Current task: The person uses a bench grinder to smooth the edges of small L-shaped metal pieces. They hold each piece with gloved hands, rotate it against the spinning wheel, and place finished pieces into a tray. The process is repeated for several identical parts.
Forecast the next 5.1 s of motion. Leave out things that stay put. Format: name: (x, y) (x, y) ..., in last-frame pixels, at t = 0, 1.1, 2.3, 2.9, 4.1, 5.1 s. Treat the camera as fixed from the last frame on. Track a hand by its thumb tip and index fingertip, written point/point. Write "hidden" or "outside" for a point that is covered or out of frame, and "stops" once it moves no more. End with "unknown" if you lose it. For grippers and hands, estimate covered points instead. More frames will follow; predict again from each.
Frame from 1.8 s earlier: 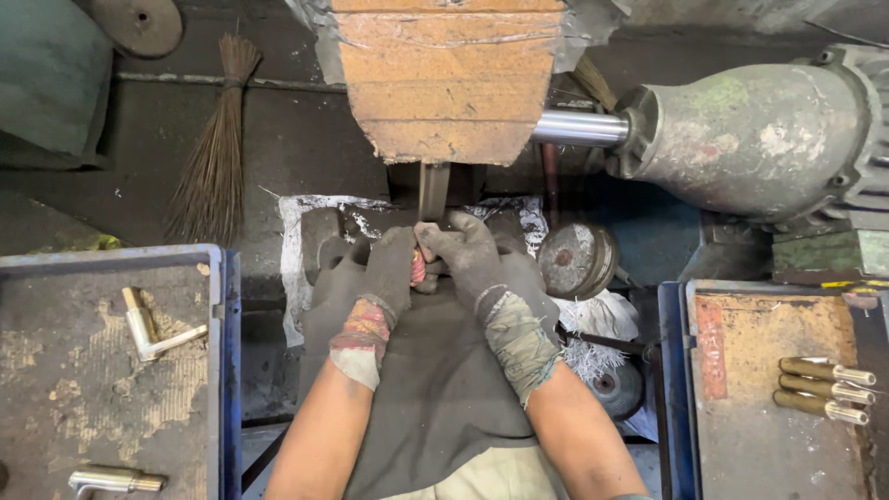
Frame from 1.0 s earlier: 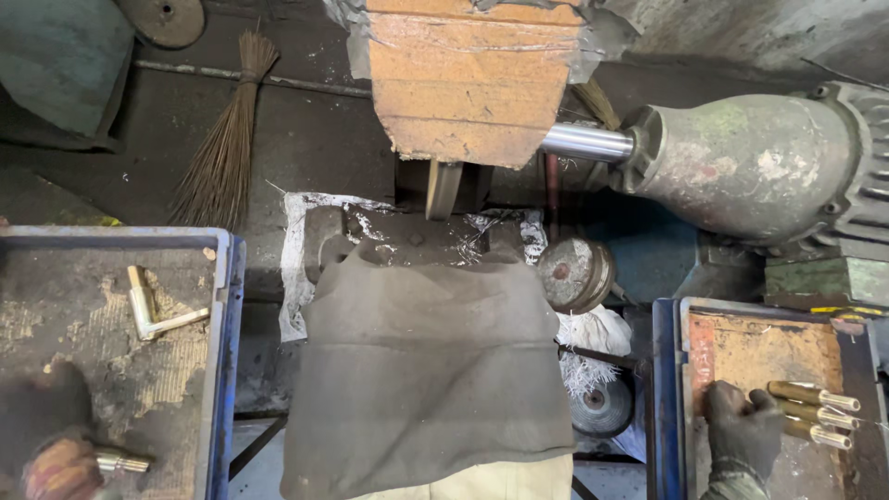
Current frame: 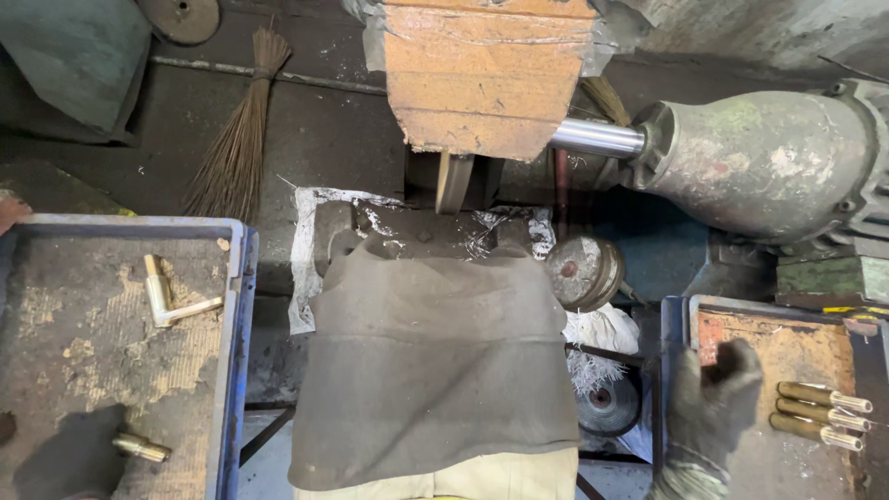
L-shaped brass handle: (131, 444) (429, 307) (432, 216) (429, 214) stops
left hand: (117, 444)/(116, 442) (425, 297)/(398, 267) (417, 210)/(427, 233) (421, 208)/(437, 222) (421, 215)/(432, 224) (415, 204)/(431, 224)
right hand: (688, 350)/(725, 350) (480, 304)/(450, 317) (483, 223)/(464, 242) (477, 220)/(463, 240) (474, 215)/(454, 241) (481, 214)/(467, 243)

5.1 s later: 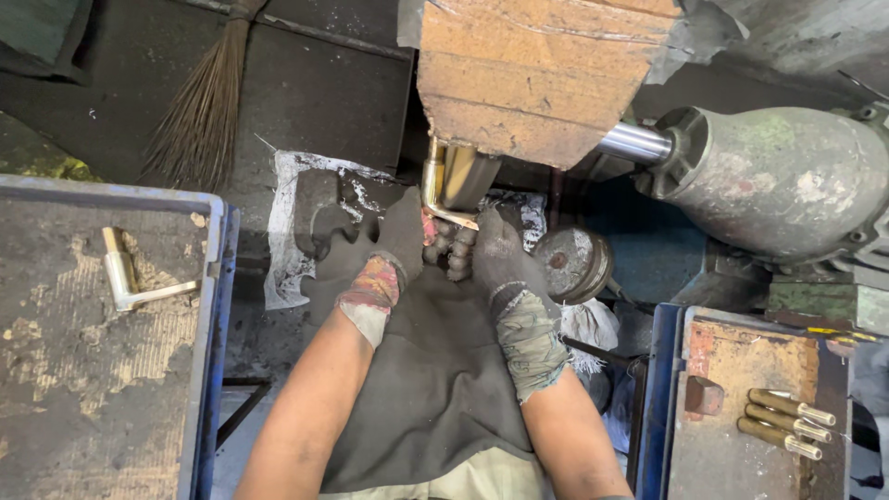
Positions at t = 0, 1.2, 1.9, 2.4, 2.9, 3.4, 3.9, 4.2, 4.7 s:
L-shaped brass handle: (432, 206) (423, 204) (435, 224) (416, 211) (413, 209) (409, 201) stops
left hand: (412, 189)/(429, 212) (402, 182)/(415, 208) (406, 215)/(413, 199) (423, 224)/(415, 196) (422, 214)/(418, 196) (421, 207)/(415, 193) (421, 201)/(417, 195) stops
right hand: (487, 209)/(469, 240) (475, 208)/(460, 235) (483, 238)/(482, 226) (469, 203)/(438, 235) (475, 204)/(442, 234) stops

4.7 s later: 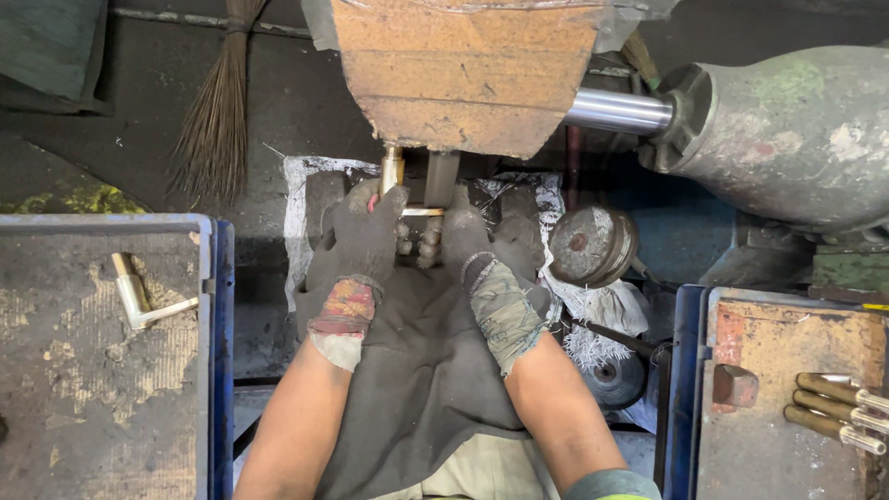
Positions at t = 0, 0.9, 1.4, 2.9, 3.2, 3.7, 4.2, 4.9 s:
L-shaped brass handle: (394, 190) (414, 228) (412, 230) (365, 244) (404, 273) (428, 311) (449, 266) (475, 227)
left hand: (400, 192)/(399, 188) (408, 243)/(397, 210) (398, 238)/(386, 212) (378, 219)/(371, 243) (413, 314)/(392, 290) (357, 266)/(348, 240) (386, 235)/(403, 228) (425, 224)/(443, 233)
right hand: (464, 186)/(439, 223) (456, 236)/(445, 245) (416, 238)/(415, 223) (395, 245)/(393, 257) (421, 307)/(384, 277) (432, 291)/(396, 278) (472, 277)/(449, 251) (473, 235)/(481, 214)

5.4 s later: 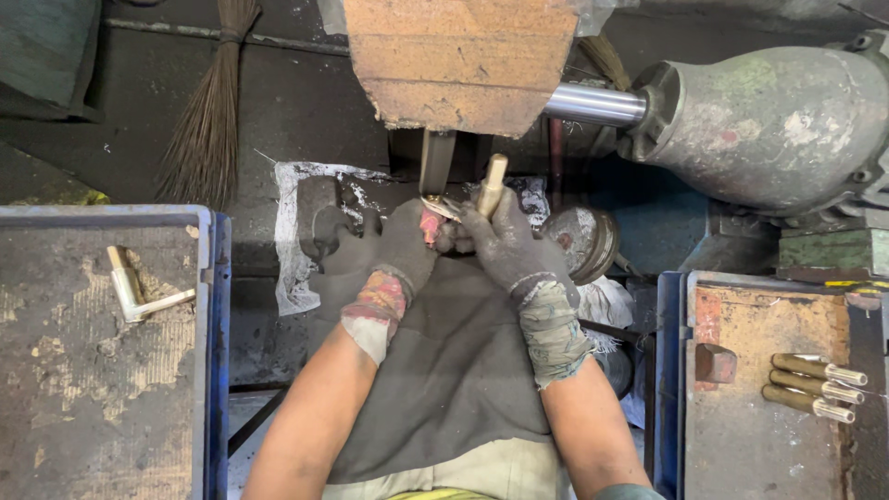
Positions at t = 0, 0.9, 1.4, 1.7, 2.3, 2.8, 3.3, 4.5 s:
L-shaped brass handle: (478, 208) (487, 206) (473, 231) (473, 231) (469, 205) (467, 195) stops
left hand: (435, 227)/(436, 216) (440, 225)/(445, 217) (407, 206)/(431, 212) (396, 198)/(430, 206) (416, 194)/(432, 203) (409, 196)/(418, 195) (410, 197)/(422, 204) (408, 206)/(412, 202)
right hand: (467, 212)/(478, 201) (469, 200)/(471, 214) (463, 246)/(473, 228) (462, 241)/(474, 219) (462, 216)/(481, 180) (451, 204)/(466, 174) (457, 205)/(478, 171) (458, 190)/(463, 170)

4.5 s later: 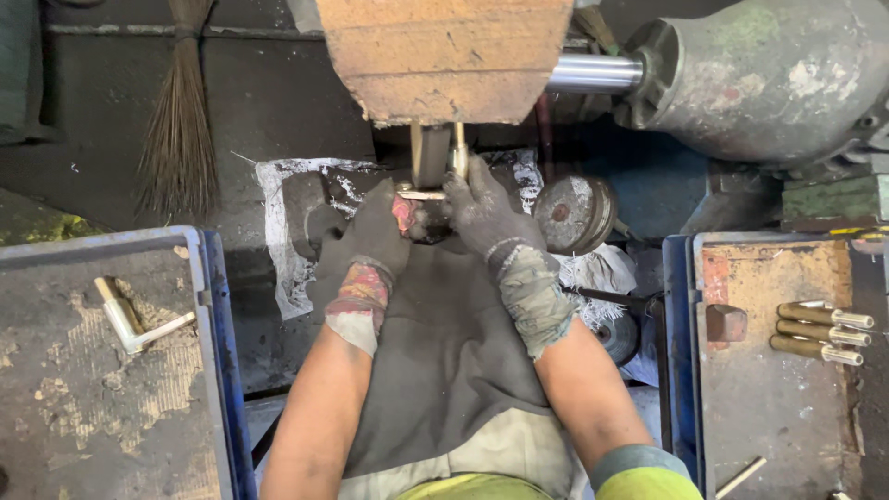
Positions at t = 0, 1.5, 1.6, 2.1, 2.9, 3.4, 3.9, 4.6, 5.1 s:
L-shaped brass handle: (453, 185) (438, 189) (437, 190) (435, 188) (431, 191) (431, 188) (456, 195) (457, 206) (439, 190)
left hand: (399, 200)/(402, 195) (386, 232)/(384, 184) (387, 238)/(381, 183) (384, 240)/(378, 182) (343, 212)/(375, 210) (366, 187)/(385, 205) (397, 189)/(406, 196) (393, 204)/(408, 198) (370, 193)/(377, 186)
right hand: (449, 180)/(453, 158) (420, 209)/(448, 159) (421, 207)/(452, 156) (422, 203)/(444, 146) (413, 195)/(448, 129) (414, 195)/(449, 133) (447, 217)/(464, 160) (449, 221)/(442, 196) (423, 202)/(457, 152)

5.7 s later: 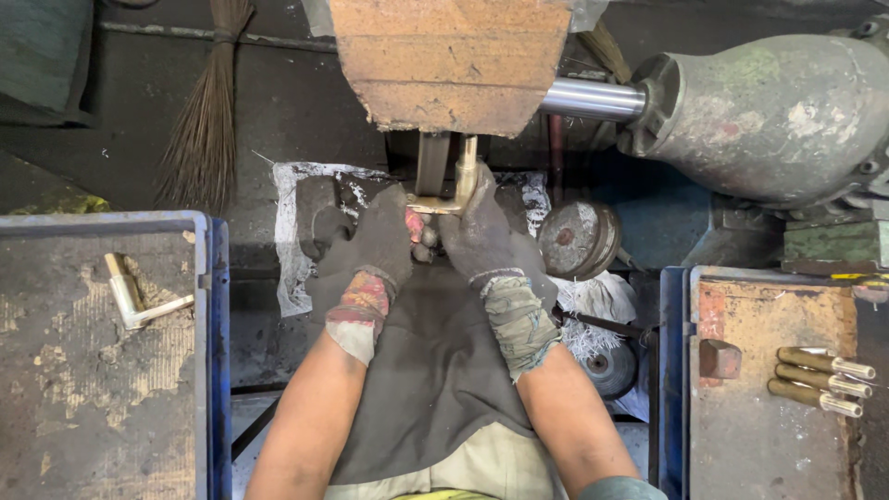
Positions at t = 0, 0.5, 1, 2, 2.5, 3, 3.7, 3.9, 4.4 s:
L-shaped brass handle: (457, 203) (448, 201) (450, 196) (461, 276) (463, 359) (466, 360) (461, 347) (450, 321) (416, 222)
left hand: (397, 187)/(417, 207) (385, 186)/(405, 211) (385, 180)/(407, 207) (420, 208)/(441, 221) (477, 262)/(491, 262) (476, 287)/(497, 265) (452, 252)/(473, 245) (430, 228)/(459, 225) (412, 207)/(437, 212)
right hand: (447, 210)/(475, 162) (439, 208)/(466, 157) (441, 202)/(464, 156) (451, 304)/(465, 257) (441, 396)/(474, 305) (448, 402)/(489, 306) (459, 384)/(512, 311) (475, 351)/(504, 292) (457, 243)/(458, 227)

